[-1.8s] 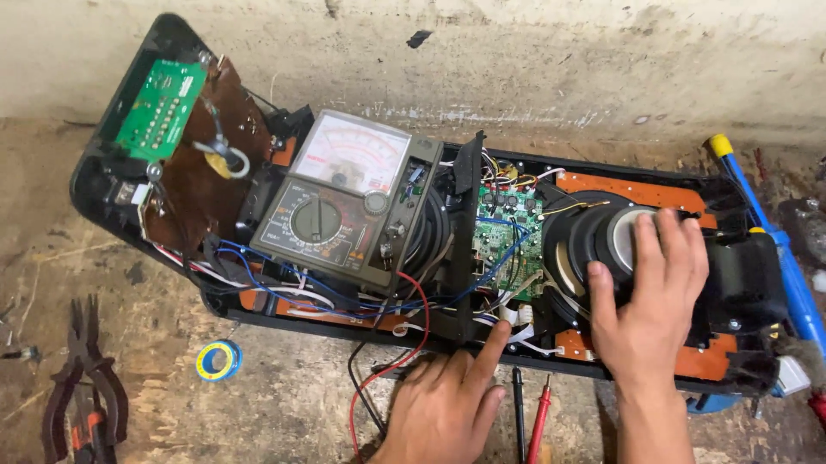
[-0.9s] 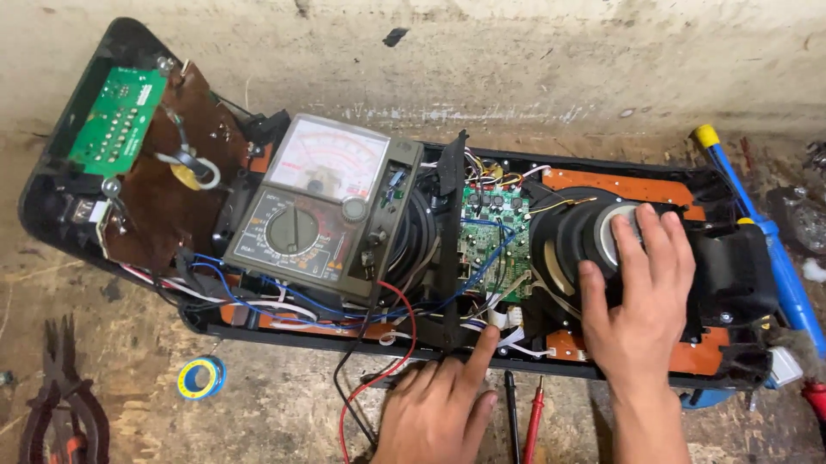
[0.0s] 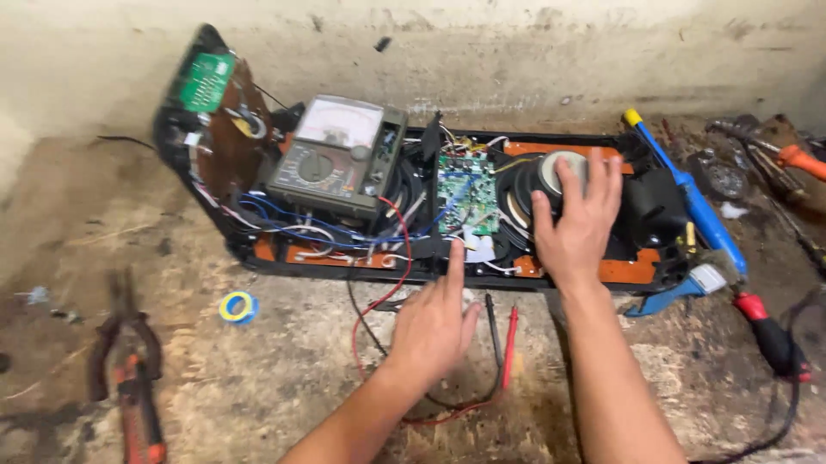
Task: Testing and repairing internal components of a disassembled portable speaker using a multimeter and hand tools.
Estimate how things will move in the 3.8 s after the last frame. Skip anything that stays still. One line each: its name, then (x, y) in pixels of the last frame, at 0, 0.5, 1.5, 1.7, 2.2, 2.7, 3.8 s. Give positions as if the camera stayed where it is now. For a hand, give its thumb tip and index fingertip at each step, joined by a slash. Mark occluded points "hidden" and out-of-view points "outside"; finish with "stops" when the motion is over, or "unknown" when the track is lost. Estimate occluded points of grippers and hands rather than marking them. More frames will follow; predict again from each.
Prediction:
red multimeter probe: (510, 343) (510, 343) (563, 211) (535, 213) (571, 228) (511, 219) (562, 247)
black multimeter probe: (493, 329) (494, 341) (360, 266) (396, 261) (434, 267) (440, 263) (443, 266)
left hand: (482, 308)/(458, 244) (487, 340)/(505, 321) (358, 284)/(384, 246) (412, 257)/(419, 241) (453, 263)/(454, 249) (455, 260)/(459, 248) (460, 262)/(461, 248)
right hand: (542, 191)/(561, 164) (545, 228)/(550, 202) (537, 209)/(529, 202) (518, 202)/(506, 202) (551, 215)/(529, 225) (508, 222)/(504, 224) (522, 219)/(521, 253)

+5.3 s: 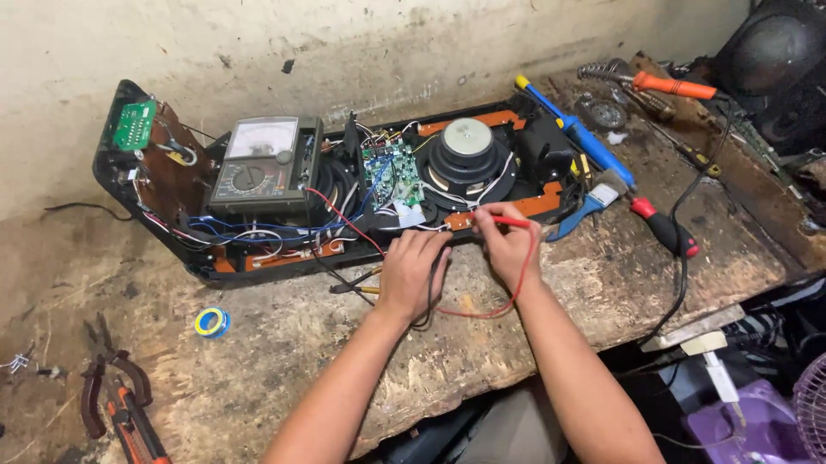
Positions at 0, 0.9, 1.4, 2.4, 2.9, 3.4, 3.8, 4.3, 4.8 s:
red multimeter probe: (508, 220) (495, 307) stops
black multimeter probe: (438, 255) (470, 310) (468, 302) stops
yellow-handled screwdriver: (585, 165) (585, 165) (610, 133) (501, 237) (483, 258) (505, 260) (521, 264) (529, 271) (538, 271)
left hand: (448, 250)/(451, 236) (462, 294)/(493, 271) (439, 252)/(434, 224) (453, 249)/(446, 221) (454, 248)/(446, 224) (459, 238)/(447, 217) (462, 227)/(450, 218) unknown
right hand: (476, 212)/(473, 216) (602, 137)/(593, 130) (602, 144)/(613, 118) (505, 230)/(504, 238) (481, 269)/(490, 254) (506, 263)/(503, 247) (524, 266)/(518, 254) (527, 269)/(521, 256) (537, 267)/(530, 255)

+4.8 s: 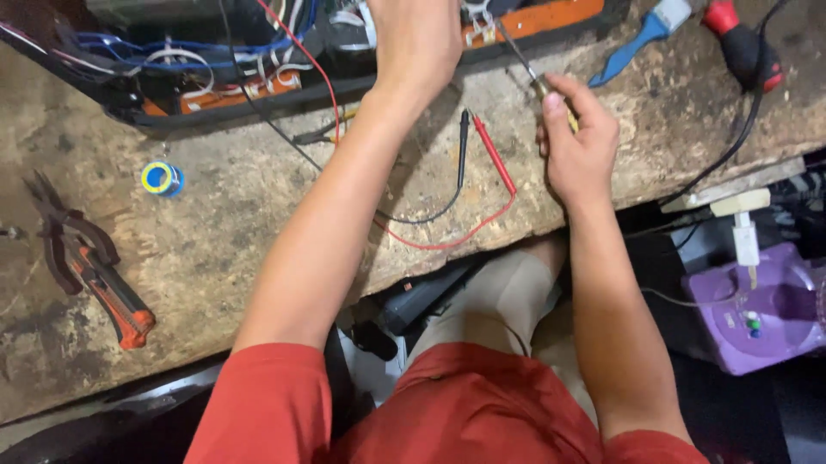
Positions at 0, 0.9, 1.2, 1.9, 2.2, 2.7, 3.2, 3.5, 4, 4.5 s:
yellow-handled screwdriver: (552, 102) (546, 59) (574, 67) (588, 69) (587, 68) (573, 70) (571, 23) (555, 16) (522, 15) (539, 26)
right hand: (551, 97)/(544, 81) (526, 54)/(531, 25) (557, 58)/(562, 32) (584, 51)/(588, 30) (582, 52)/(586, 31) (565, 56)/(569, 33) (562, 1)/outside outside (521, 5)/(518, 7) outside

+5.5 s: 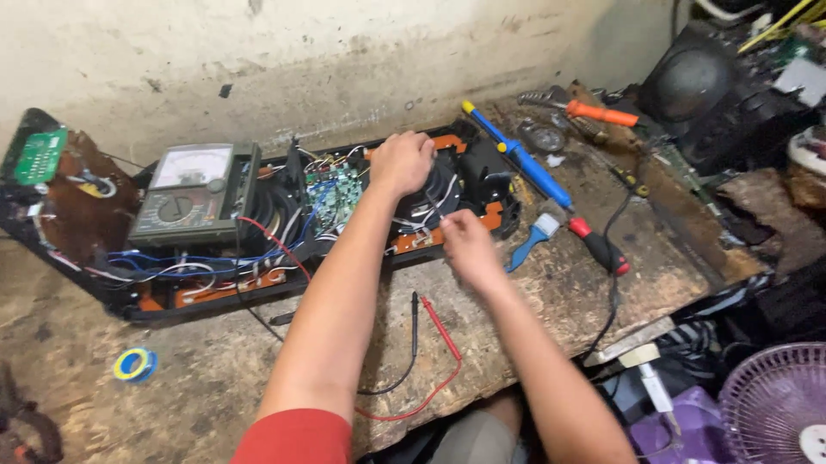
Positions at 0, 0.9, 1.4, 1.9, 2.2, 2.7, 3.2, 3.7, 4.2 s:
yellow-handled screwdriver: (447, 224) (442, 228) (439, 222) (444, 222) (461, 258) (525, 262) (523, 266) (525, 266) (507, 268)
left hand: (431, 141)/(429, 153) (429, 142)/(430, 152) (427, 144)/(429, 152) (424, 145)/(429, 152) (432, 153)/(428, 151) (426, 196)/(431, 157) (454, 336)/(456, 310) (443, 325)/(446, 306) (442, 327)/(449, 304)
right hand: (444, 222)/(440, 224) (448, 215)/(441, 222) (427, 231)/(424, 226) (439, 224)/(435, 215) (446, 252)/(442, 238) (511, 267)/(534, 243) (508, 265)/(539, 240) (512, 264)/(541, 243) (501, 277)/(502, 257)

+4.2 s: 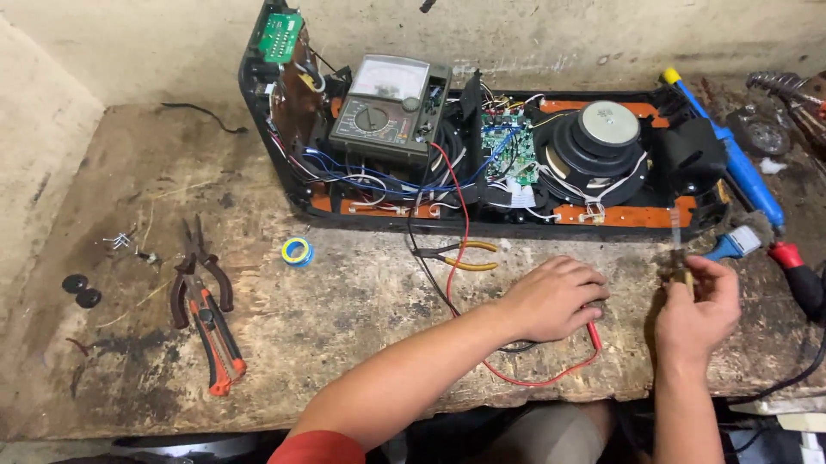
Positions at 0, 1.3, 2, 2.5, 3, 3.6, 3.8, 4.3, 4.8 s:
yellow-handled screwdriver: (680, 275) (634, 289) (644, 298) stops
yellow-handled cutting pliers: (454, 254) (454, 254) (447, 255) (501, 262) (442, 217) (417, 203) (420, 205) (427, 208) (432, 211)
left hand: (601, 315)/(609, 293) (431, 224)/(427, 219) (427, 215)/(429, 217) (417, 216)/(423, 216) (393, 207)/(397, 206) (400, 244)/(400, 247) (403, 238)/(411, 238) (406, 230)/(416, 236) (399, 236)/(401, 241)
right hand: (678, 284)/(690, 262) (625, 307)/(629, 294) (460, 276)/(458, 256) (499, 268)/(520, 265) (459, 248)/(466, 224) (443, 228)/(452, 204) (437, 218)/(427, 185) (420, 224)/(437, 196) (444, 219)/(461, 232)

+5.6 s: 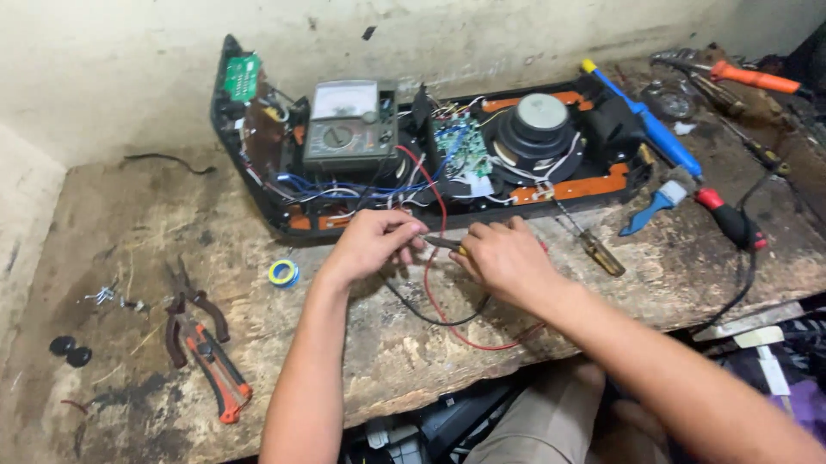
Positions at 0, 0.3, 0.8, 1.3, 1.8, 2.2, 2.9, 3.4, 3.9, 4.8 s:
yellow-handled cutting pliers: (457, 247) (554, 235) (540, 244) (546, 248) (546, 248) (546, 248) (546, 248) (546, 248) (546, 248) hidden
blue paintbrush: (659, 201) (659, 201) (659, 201) (659, 203) (652, 155) (594, 87) (606, 72) (543, 112) (442, 56) (315, 97)
left hand: (414, 228)/(425, 231) (417, 227)/(418, 226) (297, 292)/(273, 279) (378, 302)/(377, 275) (388, 297)/(377, 271) (383, 296)/(374, 274) (385, 295)/(376, 275) (357, 271)/(338, 247) (258, 164)/(241, 164) (255, 168)/(242, 163)
right hand: (462, 259)/(471, 254) (541, 238)/(556, 248) (555, 244)/(559, 243) (682, 220)/(663, 197) (673, 138)/(671, 145) (598, 87)/(596, 80) (603, 69)/(614, 83) (547, 111)/(562, 108) (426, 55)/(429, 50) (292, 99)/(292, 109)

